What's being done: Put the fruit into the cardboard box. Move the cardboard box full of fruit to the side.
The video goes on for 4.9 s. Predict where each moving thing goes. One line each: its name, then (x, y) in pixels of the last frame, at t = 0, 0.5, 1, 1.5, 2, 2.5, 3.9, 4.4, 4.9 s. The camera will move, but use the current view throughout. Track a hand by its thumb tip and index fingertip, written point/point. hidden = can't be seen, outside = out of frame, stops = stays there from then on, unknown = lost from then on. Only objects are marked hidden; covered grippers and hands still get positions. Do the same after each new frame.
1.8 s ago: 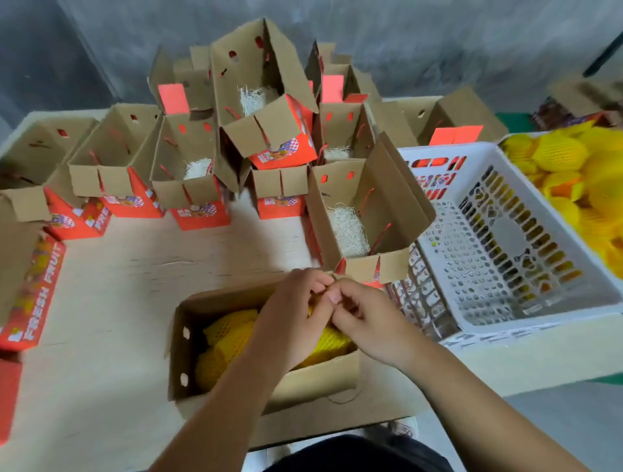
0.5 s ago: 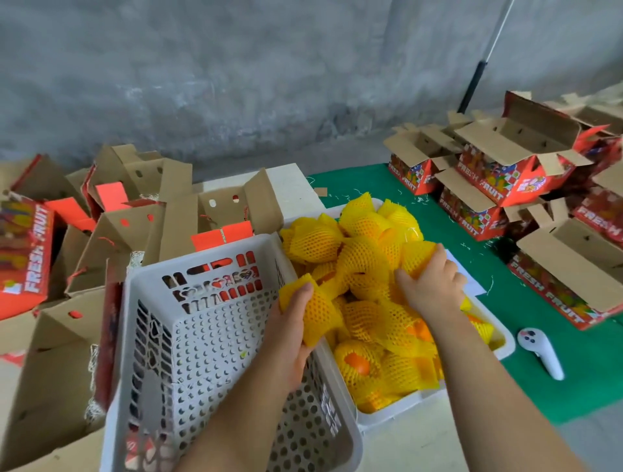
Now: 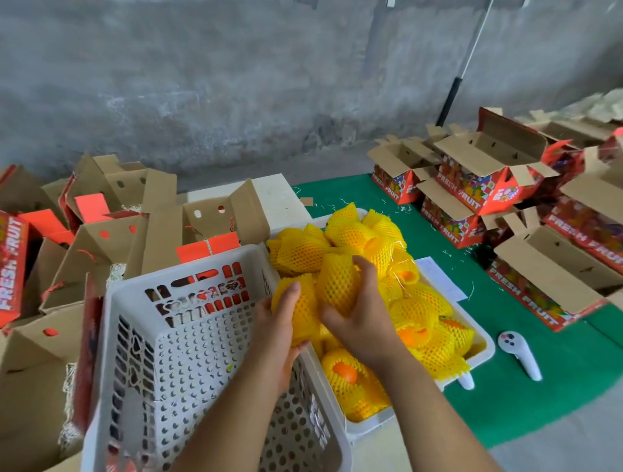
fruit in yellow foam net: (297, 308) (159, 369) outside outside outside outside outside stops
fruit in yellow foam net: (340, 283) (237, 325) outside outside outside outside stops
left hand: (294, 283)/(284, 289) (121, 357)/(132, 340) outside outside outside outside outside outside unknown
right hand: (318, 306)/(347, 258) (171, 369)/(174, 329) outside outside outside outside outside outside outside

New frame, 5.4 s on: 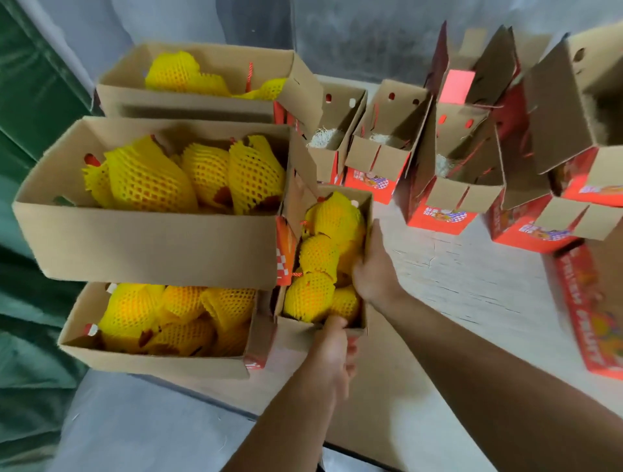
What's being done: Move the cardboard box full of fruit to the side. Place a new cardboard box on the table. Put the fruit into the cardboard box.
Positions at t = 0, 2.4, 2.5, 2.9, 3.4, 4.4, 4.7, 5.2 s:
red cardboard fruit box: (326, 268) (311, 243) stops
red cardboard fruit box: (582, 117) hidden (437, 353) (411, 324) stops

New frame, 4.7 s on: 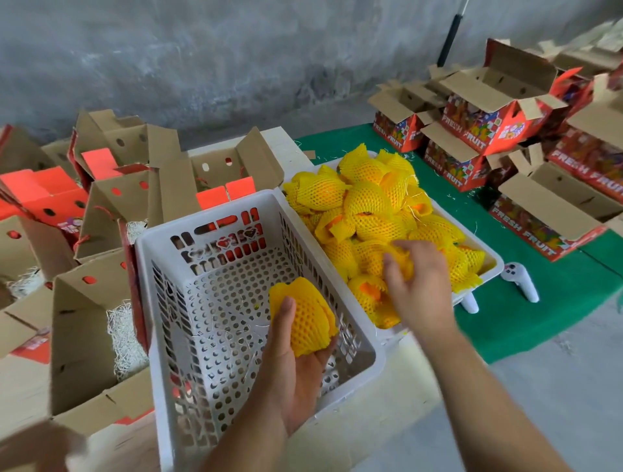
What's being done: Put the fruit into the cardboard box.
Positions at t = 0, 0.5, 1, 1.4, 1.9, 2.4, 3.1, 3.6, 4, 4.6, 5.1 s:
fruit in yellow foam net: (304, 316) (286, 332) (268, 348) (257, 340) (82, 415) outside outside outside outside outside outside
fruit in yellow foam net: (428, 243) (421, 252) (413, 260) (293, 329) (79, 434) outside outside outside outside outside outside
left hand: (295, 298)/(306, 294) (257, 314)/(277, 313) (244, 329)/(260, 328) (228, 325)/(248, 319) (18, 438)/(53, 387) outside outside outside outside outside outside
right hand: (388, 255)/(391, 246) (412, 260)/(429, 236) (393, 268)/(411, 244) (294, 303)/(296, 297) (112, 367)/(101, 333) outside outside outside outside outside outside

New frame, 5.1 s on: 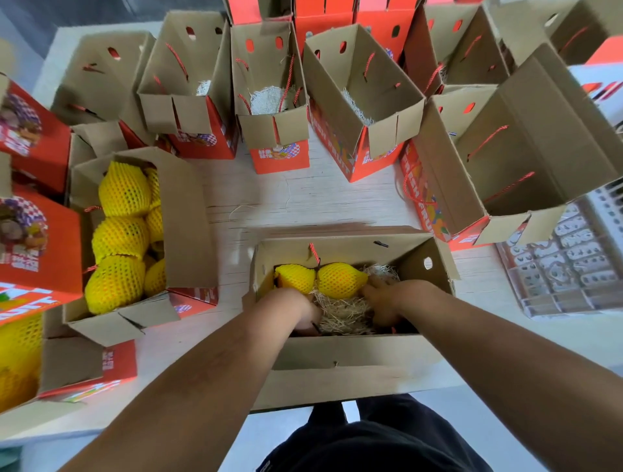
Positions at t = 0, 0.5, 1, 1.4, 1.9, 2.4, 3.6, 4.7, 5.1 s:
left hand: (306, 321)/(304, 313) (329, 325)/(323, 317) (324, 320)/(317, 318) (406, 274)/(414, 278) outside outside outside outside outside
right hand: (378, 316)/(364, 289) (376, 310)/(370, 279) (375, 323)/(387, 328) (413, 264)/(403, 270) outside outside outside outside outside

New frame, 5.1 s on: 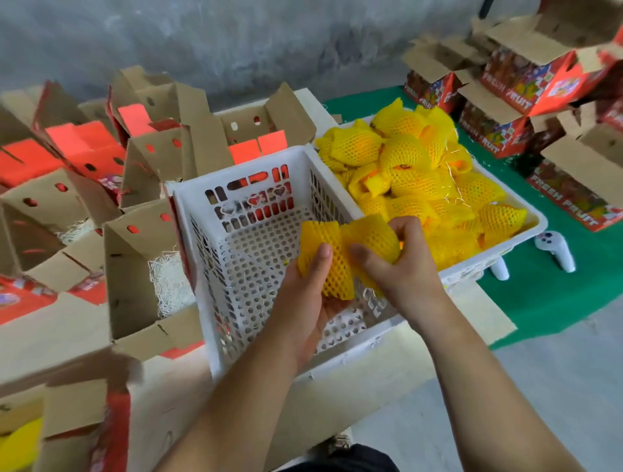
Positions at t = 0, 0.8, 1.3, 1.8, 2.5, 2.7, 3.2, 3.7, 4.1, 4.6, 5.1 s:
fruit in yellow foam net: (325, 258) outside outside outside outside outside outside outside outside outside outside
fruit in yellow foam net: (372, 245) outside (49, 432) outside (73, 442) (69, 432) (12, 450) outside outside (48, 437) hidden
left hand: (330, 248)/(333, 245) outside outside outside outside outside outside outside outside outside outside
right hand: (351, 249)/(379, 234) outside (43, 441)/(43, 411) outside (52, 442)/(79, 414) (64, 427)/(73, 410) (70, 445)/(68, 412) outside outside (23, 455)/(14, 433) outside

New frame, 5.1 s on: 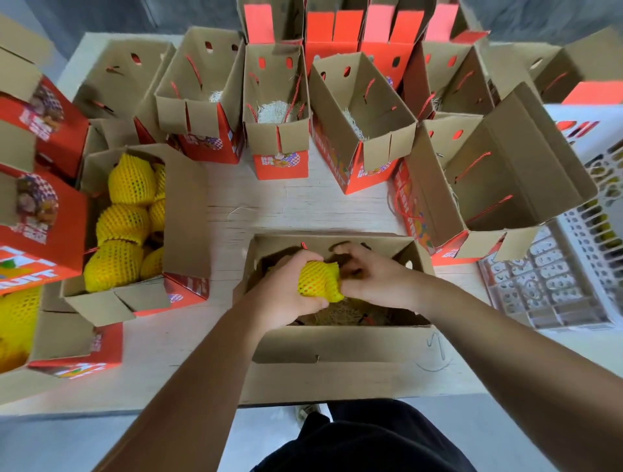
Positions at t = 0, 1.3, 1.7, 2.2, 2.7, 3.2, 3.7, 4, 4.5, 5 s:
left hand: (327, 305)/(324, 261) (258, 300)/(281, 285) (359, 262)/(355, 258) outside outside outside outside outside outside outside
right hand: (338, 289)/(329, 257) (284, 307)/(283, 320) (365, 274)/(359, 268) outside outside outside outside outside outside outside

